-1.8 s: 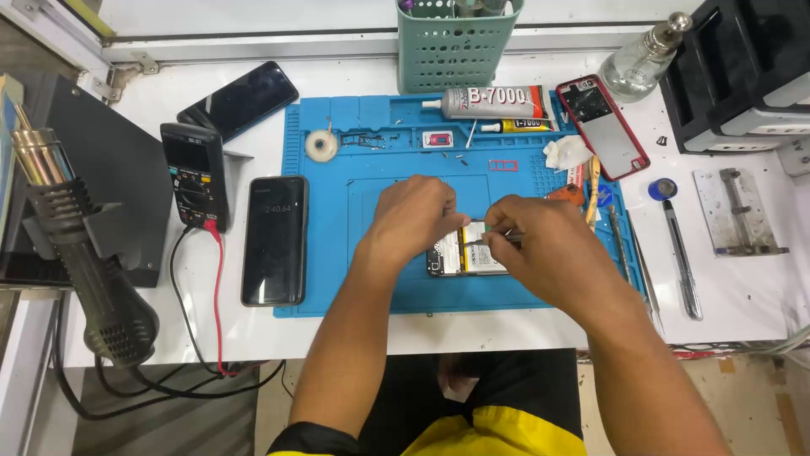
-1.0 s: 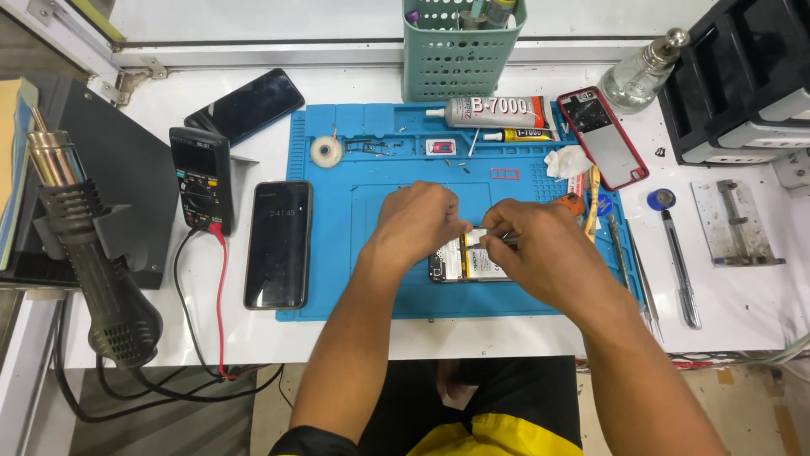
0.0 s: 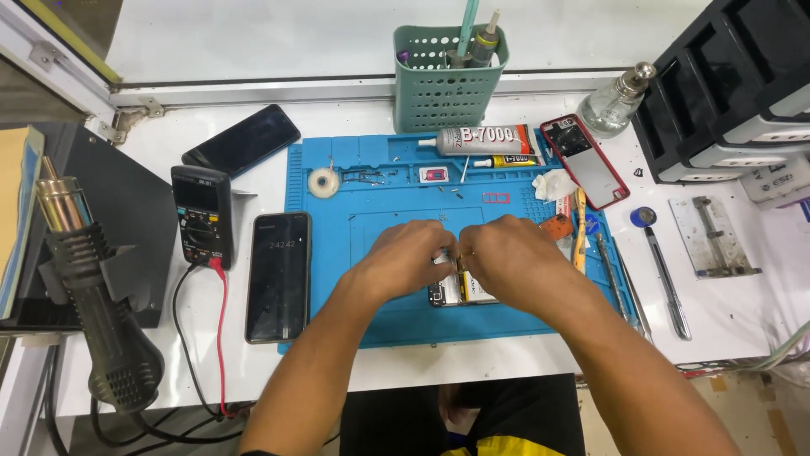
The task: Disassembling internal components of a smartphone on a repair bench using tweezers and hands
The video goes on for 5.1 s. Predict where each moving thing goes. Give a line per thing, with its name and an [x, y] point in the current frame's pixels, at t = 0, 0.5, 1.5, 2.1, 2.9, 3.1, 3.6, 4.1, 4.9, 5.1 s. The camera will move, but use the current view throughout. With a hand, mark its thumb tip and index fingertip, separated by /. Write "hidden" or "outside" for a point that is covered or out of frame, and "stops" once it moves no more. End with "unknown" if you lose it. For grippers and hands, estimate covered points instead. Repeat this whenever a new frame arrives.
left hand: [443, 269]/[449, 264] [442, 274]/[451, 274] [447, 277]/[443, 280] [446, 276]/[452, 276] [437, 273]/[446, 273] [439, 271]/[448, 270] [438, 272]/[447, 272] stops
right hand: [483, 257]/[476, 261] [480, 259]/[477, 258] [474, 269]/[470, 274] [473, 269]/[469, 274] [482, 250]/[481, 251] [480, 257]/[468, 248] [485, 256]/[480, 250] [476, 272]/[470, 261] stops

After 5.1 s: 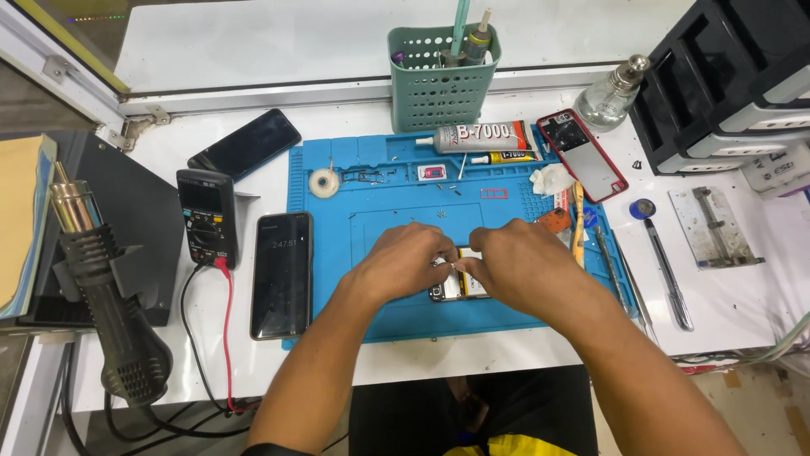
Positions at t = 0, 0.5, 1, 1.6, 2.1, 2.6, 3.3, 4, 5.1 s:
left hand: [439, 266]/[446, 272] [439, 268]/[447, 271] [438, 269]/[449, 265] [439, 270]/[453, 265] [440, 271]/[454, 264] [433, 251]/[432, 257] [426, 235]/[424, 237] [434, 216]/[437, 216] [431, 214]/[432, 214]
right hand: [475, 261]/[477, 251] [479, 264]/[471, 246] [486, 257]/[477, 247] [486, 263]/[478, 248] [485, 262]/[471, 250] [488, 249]/[478, 239] [485, 244]/[477, 234] [478, 244]/[477, 245] [470, 241]/[459, 233]

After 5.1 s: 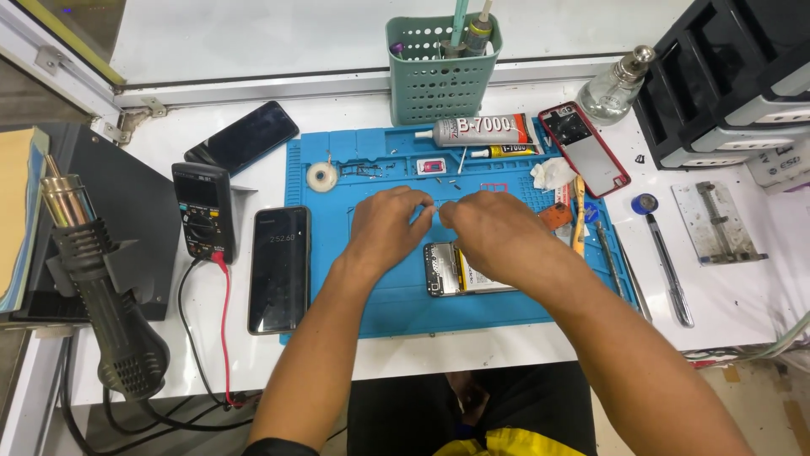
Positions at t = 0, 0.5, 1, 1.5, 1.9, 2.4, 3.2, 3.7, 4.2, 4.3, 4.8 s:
left hand: [429, 208]/[430, 207] [433, 216]/[438, 213] [435, 219]/[438, 217] [435, 220]/[439, 218] [433, 222]/[437, 216] [439, 228]/[443, 224] [444, 252]/[437, 249] [445, 249]/[447, 243] stops
right hand: [468, 235]/[457, 227] [472, 232]/[467, 225] [478, 219]/[478, 221] [469, 227]/[465, 223] [468, 234]/[454, 223] [478, 224]/[477, 221] [469, 226]/[472, 223] [465, 237]/[467, 230] stops

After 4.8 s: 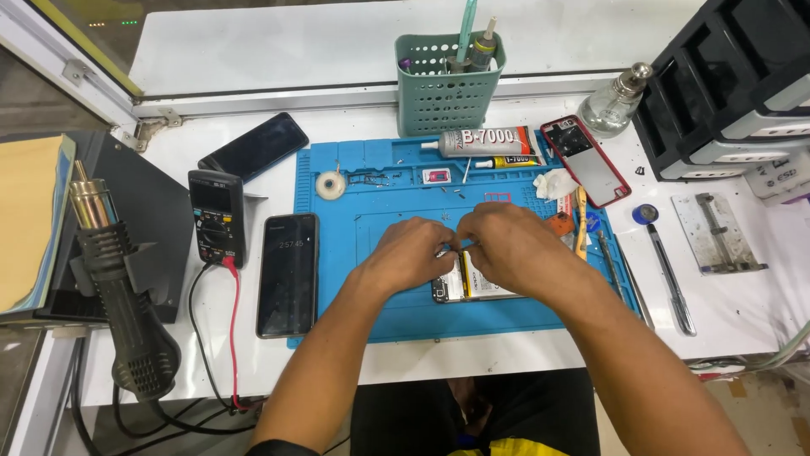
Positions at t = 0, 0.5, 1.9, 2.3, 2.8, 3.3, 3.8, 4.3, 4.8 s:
small metal precision tool: [466, 244] [476, 242] [485, 242] [482, 243] [471, 249] [459, 249] hidden hidden hidden
left hand: [451, 259]/[454, 252] [446, 258]/[456, 257] [433, 215]/[444, 211] [428, 219]/[444, 213] [428, 229]/[428, 232] [432, 248]/[422, 253] [435, 257]/[437, 258] [434, 263]/[432, 260] [436, 264]/[441, 261]
right hand: [476, 244]/[467, 241] [490, 242]/[483, 238] [494, 244]/[484, 234] [490, 246]/[481, 236] [471, 252]/[461, 245] [466, 246]/[461, 246] [465, 245]/[465, 247] [451, 248]/[445, 246] [466, 252]/[450, 250]

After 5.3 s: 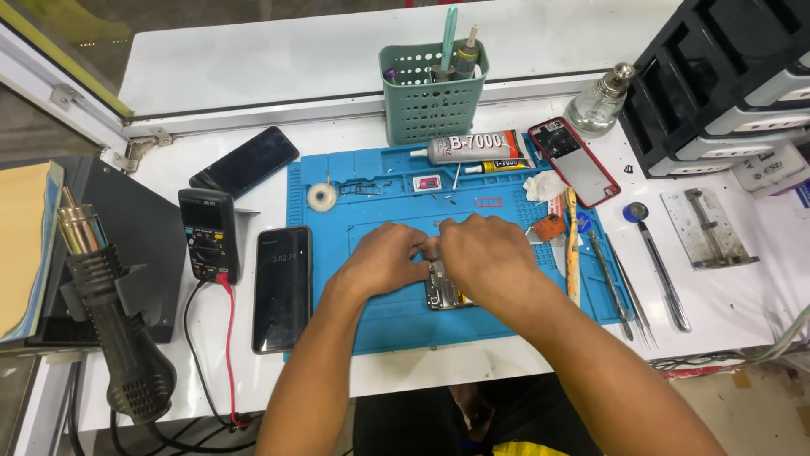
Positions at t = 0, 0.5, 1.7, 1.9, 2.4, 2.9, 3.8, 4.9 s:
left hand: [433, 266]/[427, 269] [422, 264]/[430, 262] [422, 263]/[431, 265] [423, 263]/[432, 265] [419, 261]/[431, 262] [423, 254]/[432, 256] [435, 233]/[425, 249] [426, 236]/[419, 254]
right hand: [468, 254]/[460, 245] [450, 257]/[435, 218] [455, 261]/[446, 247] [448, 265]/[447, 244] [456, 255]/[449, 248] [464, 250]/[460, 245] [460, 265]/[455, 263] [448, 267]/[449, 265]

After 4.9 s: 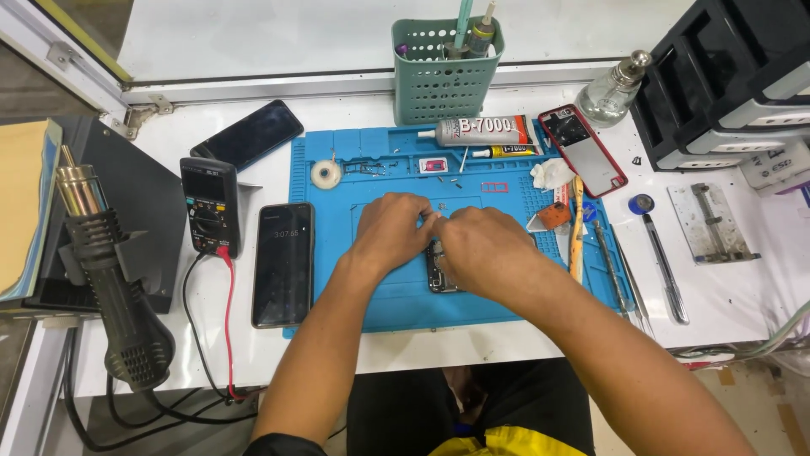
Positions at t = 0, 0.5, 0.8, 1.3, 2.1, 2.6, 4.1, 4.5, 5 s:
left hand: [432, 216]/[424, 234] [436, 217]/[427, 233] [436, 215]/[428, 232] [429, 233]/[430, 237] [431, 261]/[415, 264] [437, 262]/[432, 255] [423, 258]/[437, 254] stops
right hand: [453, 248]/[454, 246] [455, 248]/[440, 240] [453, 248]/[453, 238] [455, 249]/[449, 244] [451, 248]/[441, 236] [455, 247]/[441, 239] [463, 253]/[454, 248] stops

